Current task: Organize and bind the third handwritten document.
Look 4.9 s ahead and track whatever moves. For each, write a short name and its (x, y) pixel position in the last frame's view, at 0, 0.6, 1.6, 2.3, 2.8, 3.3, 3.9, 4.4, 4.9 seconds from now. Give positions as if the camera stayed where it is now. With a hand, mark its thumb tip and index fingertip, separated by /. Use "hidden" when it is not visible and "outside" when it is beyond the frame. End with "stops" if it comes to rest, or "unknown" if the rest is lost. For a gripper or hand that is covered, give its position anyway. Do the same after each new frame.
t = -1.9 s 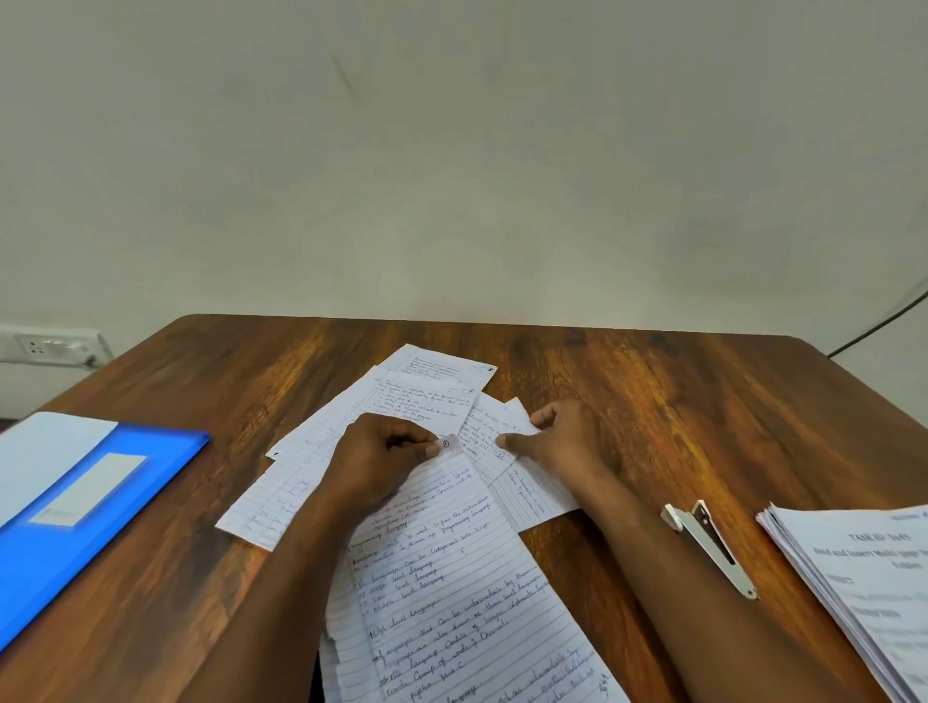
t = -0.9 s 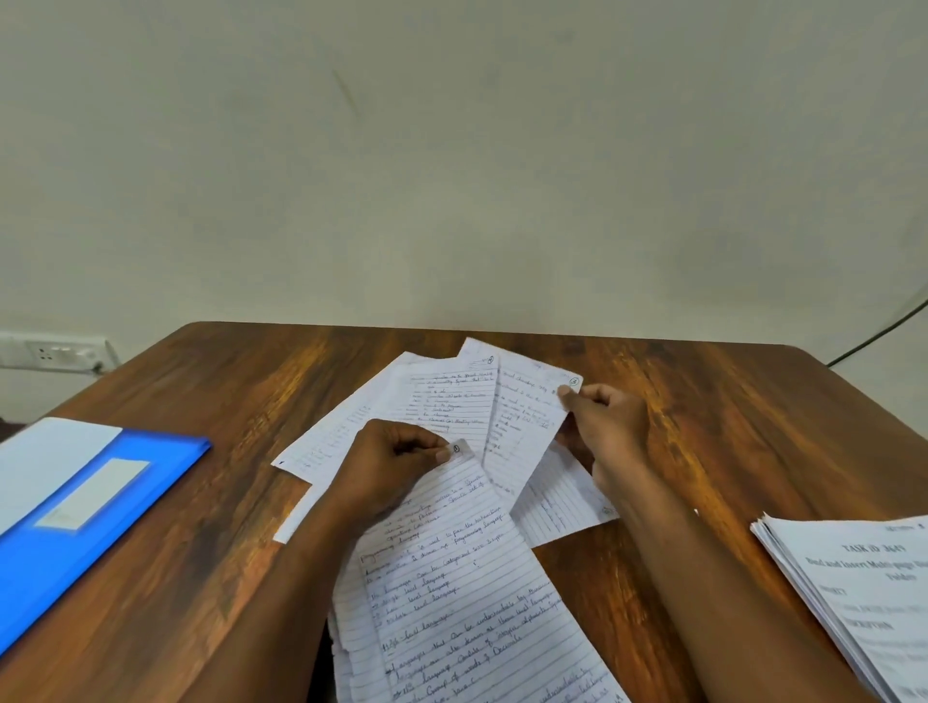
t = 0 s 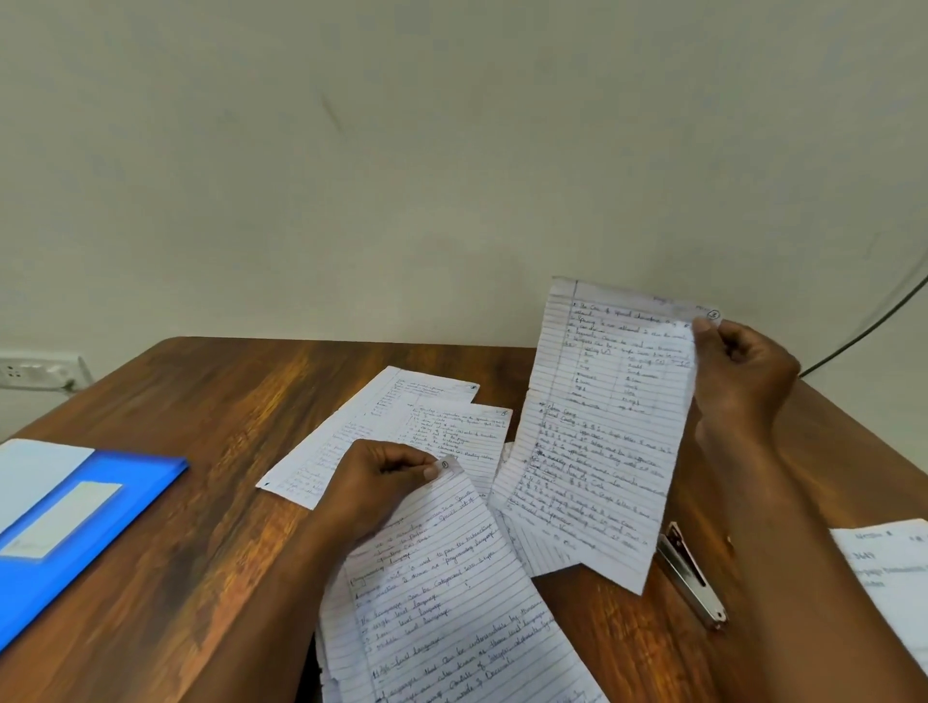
stack of handwritten lined pages: (442, 594) (439, 598) (434, 600) (459, 608) (478, 607) (489, 606) (492, 603) (497, 604) (499, 606)
handwritten lined sheet with word columns: (602, 432) (636, 478) (587, 540) (565, 564) (561, 568) hidden hidden hidden hidden
left hand: (439, 467)/(444, 460) (438, 470)/(443, 463) (425, 467)/(432, 458) (444, 461)/(450, 451) (448, 453)/(452, 443) (449, 449)/(451, 440) (451, 450)/(444, 444) (447, 445)/(448, 432) (452, 450)/(456, 433)
right hand: (700, 321)/(694, 326) (668, 329)/(666, 341) (592, 414)/(582, 408) (534, 456)/(529, 460) (480, 460)/(482, 461) (476, 456)/(469, 457) stops

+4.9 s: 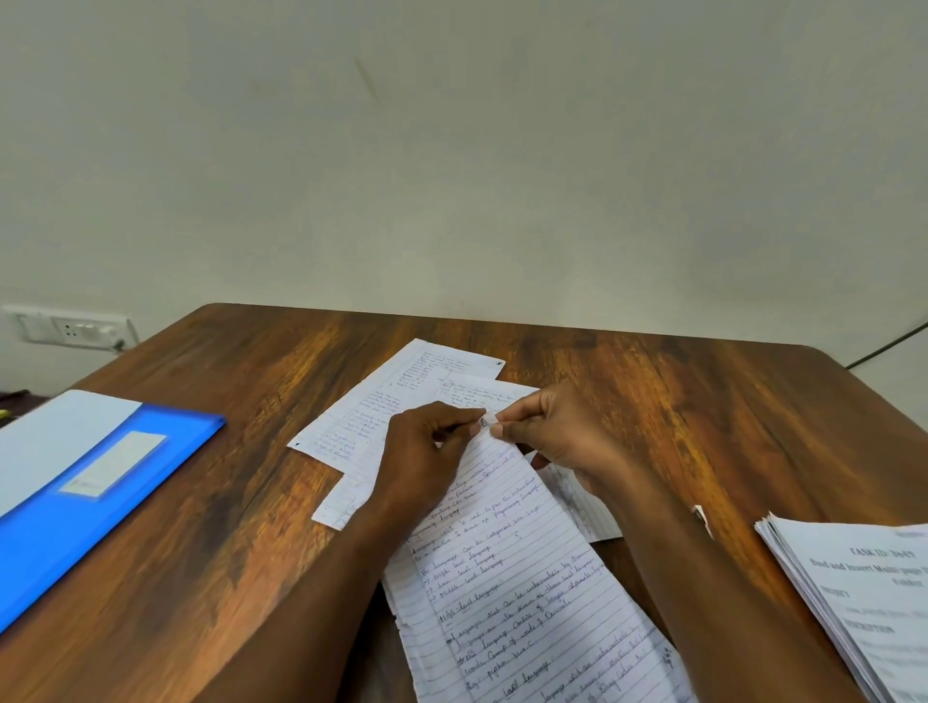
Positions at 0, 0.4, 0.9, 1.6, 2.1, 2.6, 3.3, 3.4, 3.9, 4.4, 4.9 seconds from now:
stack of handwritten lined pages: (515, 573) (511, 577) (515, 565) (483, 570) (483, 570) (494, 558) (480, 567) (479, 566) (491, 560) (513, 553) (530, 554)
handwritten lined sheet with box diagrams: (458, 393) (458, 393) (458, 393) (458, 393) (478, 397) (555, 470) (584, 519) (583, 513) (586, 504) (601, 527) hidden
left hand: (475, 420)/(479, 404) (479, 426)/(483, 412) (469, 427)/(475, 417) (455, 429)/(464, 420) (460, 431)/(466, 425) (452, 415)/(461, 411) (461, 429)/(472, 422) (461, 427)/(470, 420) (459, 419)/(468, 415) (464, 410)/(471, 402) (465, 408)/(471, 402)
right hand: (492, 429)/(491, 424) (491, 442)/(491, 440) (512, 444)/(514, 442) (533, 425)/(540, 413) (519, 427)/(522, 415) (583, 425)/(578, 425) (547, 409)/(552, 391) (545, 402)/(546, 388) (546, 377)/(545, 380) (514, 404)/(508, 405) (510, 414)/(503, 411)

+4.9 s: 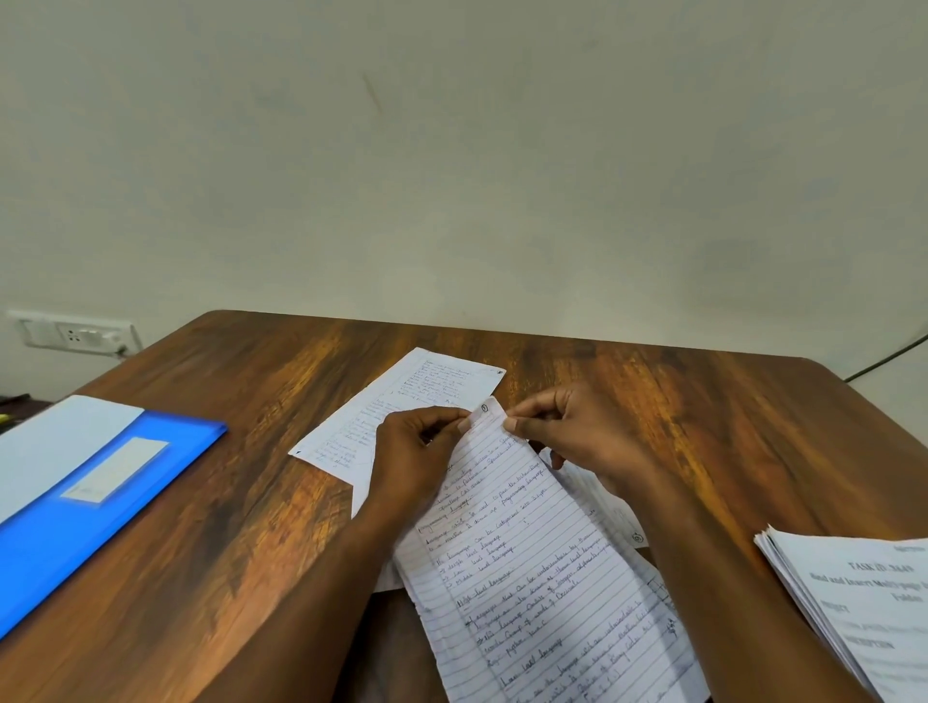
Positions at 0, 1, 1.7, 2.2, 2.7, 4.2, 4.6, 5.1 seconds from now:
stack of handwritten lined pages: (529, 565) (535, 569) (532, 573) (530, 575) (526, 579) (488, 561) (486, 577) (470, 576)
handwritten lined sheet: (609, 510) (609, 510) (609, 510) (609, 510) (609, 510) (609, 510) (583, 494) (564, 465)
left hand: (466, 418)/(471, 412) (466, 416)/(471, 393) (463, 416)/(469, 393) (469, 419)/(477, 397) (473, 425)/(485, 404) (443, 422)/(453, 416) (455, 436)/(467, 433) (461, 440)/(472, 438)
right hand: (511, 424)/(503, 421) (501, 430)/(497, 425) (491, 426)/(487, 409) (489, 424)/(489, 407) (488, 428)/(489, 416) (635, 406)/(642, 400) (608, 508)/(624, 488) (609, 461)/(602, 448)

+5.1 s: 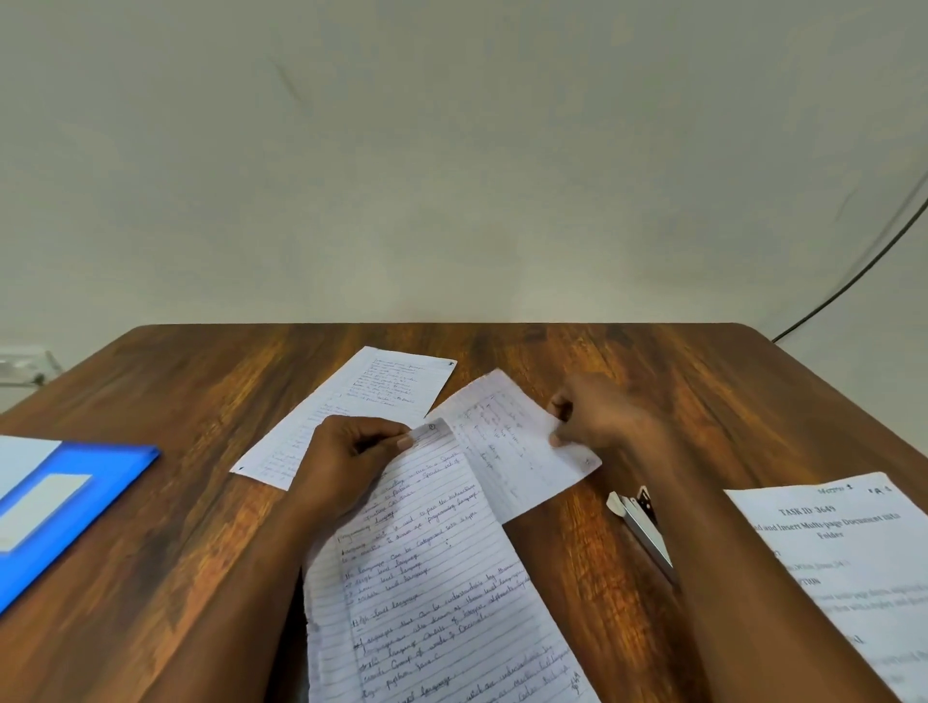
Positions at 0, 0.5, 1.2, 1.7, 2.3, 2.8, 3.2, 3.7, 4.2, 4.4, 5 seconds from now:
stack of handwritten lined pages: (428, 573) (418, 563) (409, 553) (411, 551) (409, 550) (413, 542) (412, 543) (411, 548) (434, 545) (450, 554) (468, 547)
handwritten lined sheet with table: (351, 404) (351, 404) (354, 395) (363, 401) (426, 372) (543, 318) (530, 435) (543, 510) (545, 518) (542, 516) (541, 500)
handwritten lined sheet: (500, 452) (505, 464) (568, 431) stops
left hand: (409, 437)/(420, 433) (397, 435)/(406, 430) (365, 428)/(372, 422) (367, 433)/(371, 426) (368, 432)/(375, 426) (363, 426)/(372, 422) (359, 427)/(369, 423) (370, 429)/(379, 422) (378, 424)/(386, 421) (395, 432)/(404, 429) (406, 422)/(412, 419)
right hand: (560, 441)/(552, 429) (561, 403)/(566, 382) (396, 441)/(409, 462) (403, 409)/(421, 382) (484, 335)/(480, 342) (605, 312)/(606, 315) (569, 373)/(560, 385) (511, 431)/(508, 441) (508, 436)/(490, 434) (494, 440)/(476, 435) (466, 405)/(464, 391)

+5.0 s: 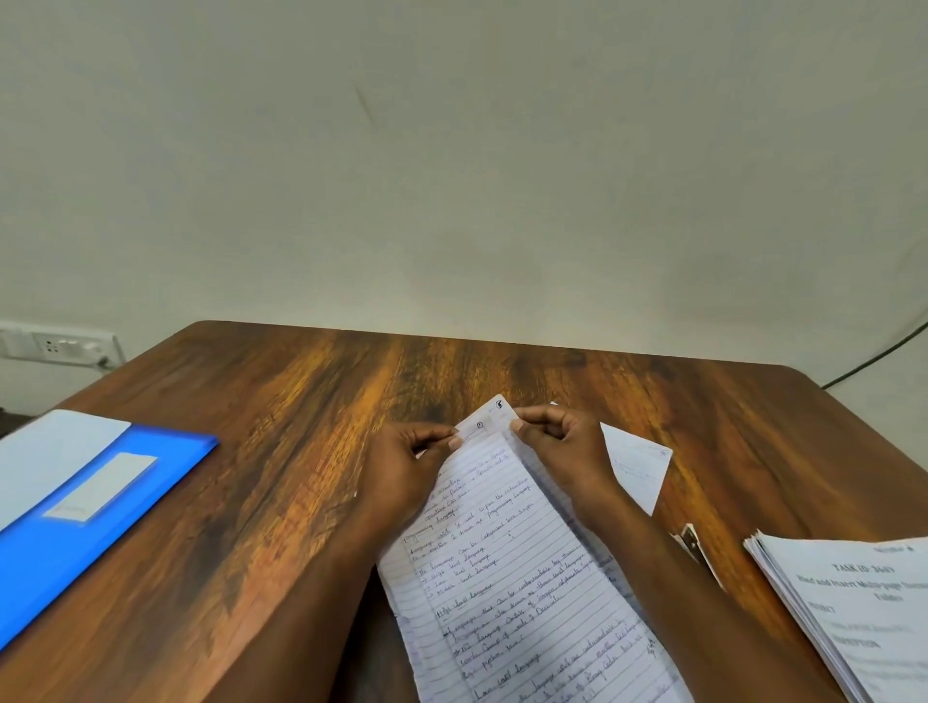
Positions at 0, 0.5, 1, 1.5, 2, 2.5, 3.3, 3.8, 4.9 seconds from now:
stack of handwritten lined pages: (510, 568) (518, 564) (521, 564) (520, 564) (520, 565) (520, 567) (513, 571) (496, 581) (490, 592)
handwritten lined sheet: (635, 467) (635, 467) (635, 467) (635, 467) (635, 467) (635, 467) (635, 467) (635, 467) (575, 497)
left hand: (457, 437)/(463, 434) (459, 433)/(462, 429) (458, 433)/(461, 427) (461, 433)/(462, 414) (460, 432)/(466, 411) (454, 429)/(467, 427) (449, 433)/(460, 421) (471, 437)/(475, 432) (470, 442)/(477, 439)
right hand: (516, 425)/(514, 411) (507, 431)/(497, 426) (501, 434)/(496, 430) (501, 435)/(498, 429) (502, 437)/(497, 430) (498, 432)/(493, 428) (499, 447)/(499, 450) (499, 447)/(498, 448) (632, 440)/(640, 438)

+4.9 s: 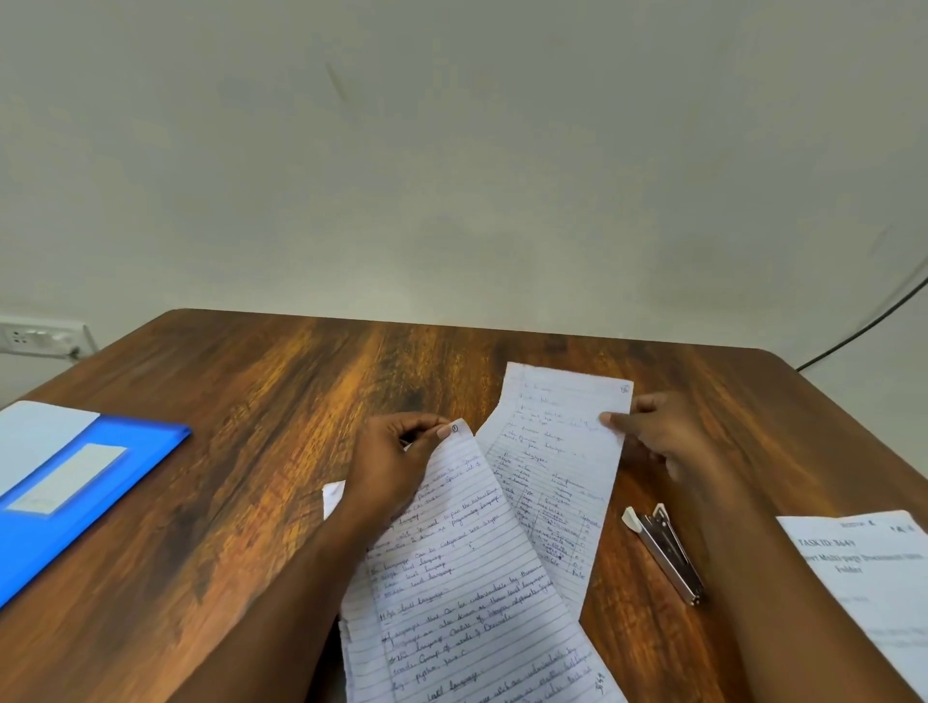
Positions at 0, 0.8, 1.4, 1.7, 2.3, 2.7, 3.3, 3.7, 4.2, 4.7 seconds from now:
stack of handwritten lined pages: (464, 573) (460, 574) (470, 571) (482, 566) (489, 567) (487, 568) (486, 569) (494, 562) (491, 559) (499, 533)
handwritten lined sheet: (548, 478) (572, 548) (570, 564) (577, 570) (580, 579) (583, 585) hidden hidden hidden hidden
left hand: (445, 426)/(453, 424) (445, 419)/(452, 414) (445, 415)/(451, 410) (446, 413)/(448, 407) (445, 415)/(450, 411) (446, 416)/(449, 407) (446, 417)/(446, 405) (438, 415)/(438, 398) (432, 416)/(443, 397) (408, 399)/(389, 366)
right hand: (606, 422)/(615, 420) (537, 441)/(539, 439) (480, 446)/(479, 445) (488, 422)/(476, 431) (490, 443)/(486, 434) (488, 444)/(485, 436) (481, 445)/(482, 438) (491, 431)/(489, 427) (480, 427)/(480, 428) (485, 416)/(474, 415)

